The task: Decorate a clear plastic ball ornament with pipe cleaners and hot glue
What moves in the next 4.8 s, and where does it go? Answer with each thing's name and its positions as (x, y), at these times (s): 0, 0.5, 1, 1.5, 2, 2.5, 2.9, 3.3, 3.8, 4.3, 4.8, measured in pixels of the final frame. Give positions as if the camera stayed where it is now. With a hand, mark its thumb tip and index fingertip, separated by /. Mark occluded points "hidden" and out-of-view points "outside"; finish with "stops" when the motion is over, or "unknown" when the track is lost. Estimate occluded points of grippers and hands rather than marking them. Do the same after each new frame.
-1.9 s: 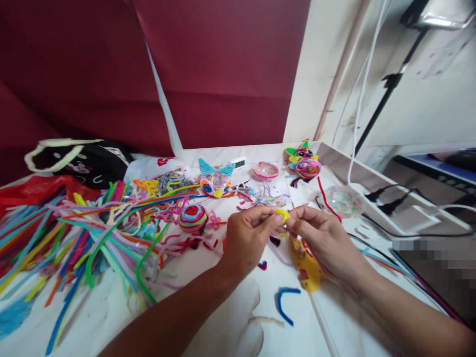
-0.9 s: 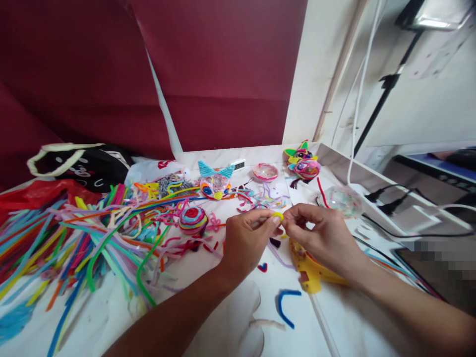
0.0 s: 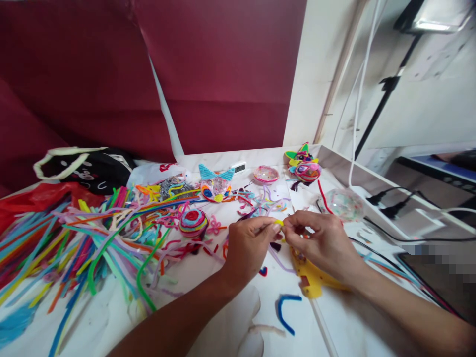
small yellow pipe cleaner coil: (279, 223) (284, 236) (270, 279) (267, 282) (256, 253) (241, 246) (239, 247) (238, 248) (246, 242) stops
left hand: (278, 226)/(285, 224) (282, 236)/(284, 238) (268, 282)/(265, 294) (266, 286)/(267, 290) (229, 233)/(236, 236) (222, 223)/(226, 229) (220, 244)/(225, 242) (225, 256)/(221, 254) (232, 261)/(230, 251) (228, 251)/(233, 247) (241, 247)/(246, 239)
right hand: (287, 232)/(287, 240) (293, 243)/(297, 254) (282, 281)/(273, 291) (278, 282)/(271, 292) (263, 261)/(264, 264) (247, 247)/(250, 251) (244, 246)/(251, 249) (243, 247)/(249, 249) (249, 244)/(256, 244) (252, 246)/(258, 247) (249, 246)/(256, 248)

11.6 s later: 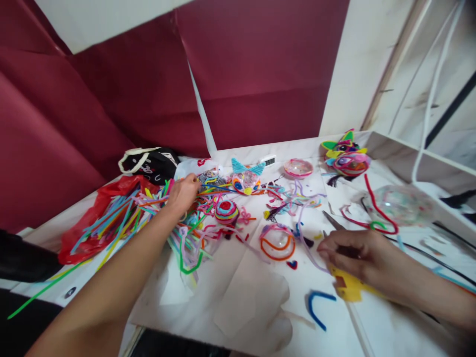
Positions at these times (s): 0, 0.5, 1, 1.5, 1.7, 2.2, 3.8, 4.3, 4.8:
long dark blue pipe cleaner: hidden hidden (186, 153) (236, 194) (237, 199) (242, 203) (237, 218) (227, 221) (222, 228)

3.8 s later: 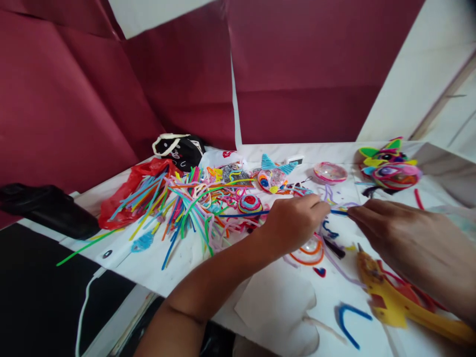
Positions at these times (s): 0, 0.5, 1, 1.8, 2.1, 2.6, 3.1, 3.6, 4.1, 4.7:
long dark blue pipe cleaner: (266, 212) (260, 213) (258, 218) (250, 211) (251, 209) (288, 194) (285, 197) (317, 190) (294, 194) (284, 194)
left hand: (321, 212)/(315, 218) (318, 201)/(316, 205) (315, 191)/(316, 196) (308, 188)/(309, 191) (310, 193)/(311, 195) (311, 187)/(310, 192) (304, 186)/(305, 190) (311, 195)/(311, 195) (312, 189)/(312, 195) (306, 186)/(306, 190)
right hand: (370, 225)/(358, 228) (352, 209)/(346, 213) (339, 187)/(343, 187) (337, 187)/(328, 186) (346, 190)/(336, 197) (329, 180)/(332, 179) (325, 184)/(324, 174) (335, 189)/(322, 196) (331, 192)/(329, 197) (316, 182)/(316, 180)

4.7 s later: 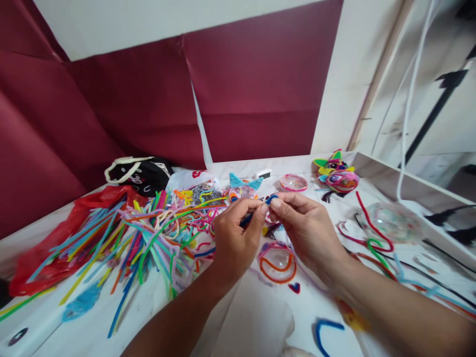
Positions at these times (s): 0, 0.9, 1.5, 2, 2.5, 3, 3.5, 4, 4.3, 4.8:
long dark blue pipe cleaner: (246, 219) (275, 212) (248, 216) (273, 211) (258, 214) (250, 219) (272, 210) (251, 218) (251, 220) (274, 212)
right hand: (271, 204)/(273, 201) (284, 212)/(282, 220) (272, 207)/(274, 206) (280, 213)/(277, 216) (282, 211)/(281, 217) (274, 202)/(275, 204) (279, 212)/(275, 216) (281, 211)/(280, 216) (275, 208)/(277, 210) (280, 213)/(276, 213)

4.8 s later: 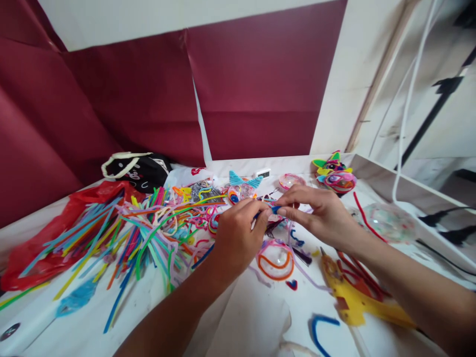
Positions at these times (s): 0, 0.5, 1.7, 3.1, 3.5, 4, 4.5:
long dark blue pipe cleaner: (274, 209) (256, 215) (276, 215) (276, 222) (275, 215) (272, 214) (277, 219)
right hand: (280, 211)/(276, 210) (281, 209)/(278, 213) (283, 213)/(279, 220) (280, 219)/(279, 225) (277, 215)/(278, 217) (274, 217)/(275, 219) (279, 221)/(283, 227)

